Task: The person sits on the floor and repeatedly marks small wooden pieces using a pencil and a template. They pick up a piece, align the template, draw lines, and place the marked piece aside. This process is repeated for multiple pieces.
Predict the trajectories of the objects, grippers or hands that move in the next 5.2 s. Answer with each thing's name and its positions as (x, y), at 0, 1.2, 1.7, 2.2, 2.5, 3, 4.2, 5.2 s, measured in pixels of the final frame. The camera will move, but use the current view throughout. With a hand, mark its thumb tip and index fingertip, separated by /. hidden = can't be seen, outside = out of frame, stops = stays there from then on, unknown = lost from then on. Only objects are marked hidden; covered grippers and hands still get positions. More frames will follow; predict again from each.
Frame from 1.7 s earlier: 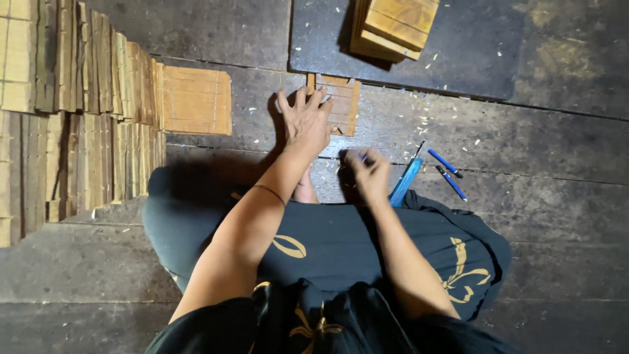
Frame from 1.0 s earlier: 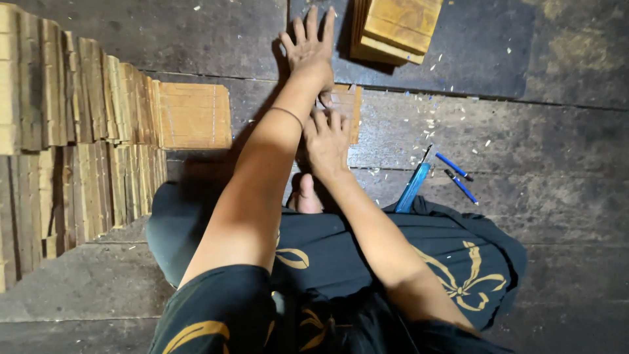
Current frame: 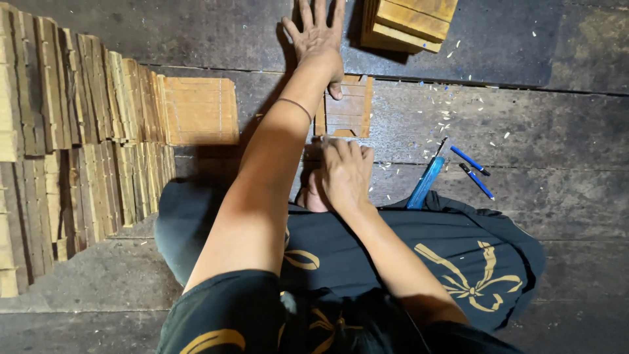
blue pen: hidden (382, 113) (351, 79) (350, 58) (357, 88) (369, 144) (347, 141) (380, 163)
left hand: (341, 93)/outside (326, 89)/(333, 79) (336, 121)/(338, 98) (325, 115)/(332, 105) (327, 117)/(332, 108) (324, 114)/(338, 99) (327, 114)/(333, 103) (322, 113)/(337, 97)
right hand: (322, 159)/(325, 150) (375, 109)/(375, 104) (342, 77)/(344, 71) (343, 64)/(342, 67) (365, 69)/(363, 70) (361, 135)/(358, 131) (344, 152)/(341, 145) (334, 123)/(362, 101)

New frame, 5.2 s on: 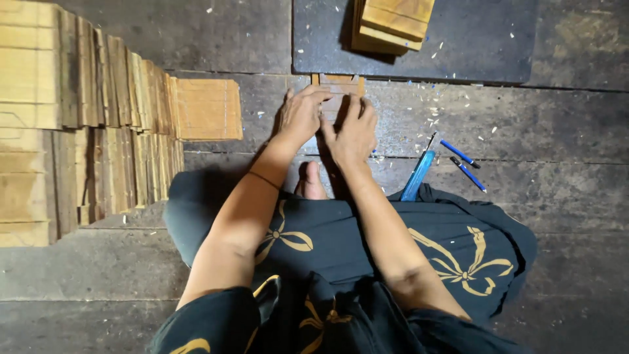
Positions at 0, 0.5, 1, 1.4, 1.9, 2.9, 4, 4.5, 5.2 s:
brown slotted template: (338, 102) (399, 115) (396, 117) (396, 116) (396, 114) (400, 112) (398, 113) (350, 111) (333, 105)
orange-brown wooden piece: (338, 100) (340, 101) (228, 106) (210, 107) stops
yellowish wooden piece: (398, 12) (398, 12) (398, 12) (398, 12) (398, 12) outside (336, 100) stops
blue pen: (372, 153) (415, 174) (413, 174) hidden hidden hidden (415, 170) hidden hidden
left hand: (319, 111)/(332, 96) (371, 122)/(335, 78) (263, 123)/(223, 65) (243, 121)/(203, 82) (240, 121)/(205, 88) (408, 48)/outside (338, 136)/(331, 91) (314, 131)/(310, 99) (326, 138)/(318, 96)
right hand: (329, 117)/(354, 96) (376, 133)/(407, 120) (379, 128)/(407, 120) (379, 128)/(406, 120) (379, 127)/(406, 120) (380, 124)/(410, 115) (375, 128)/(407, 118) (335, 130)/(364, 112) (340, 135)/(358, 124)

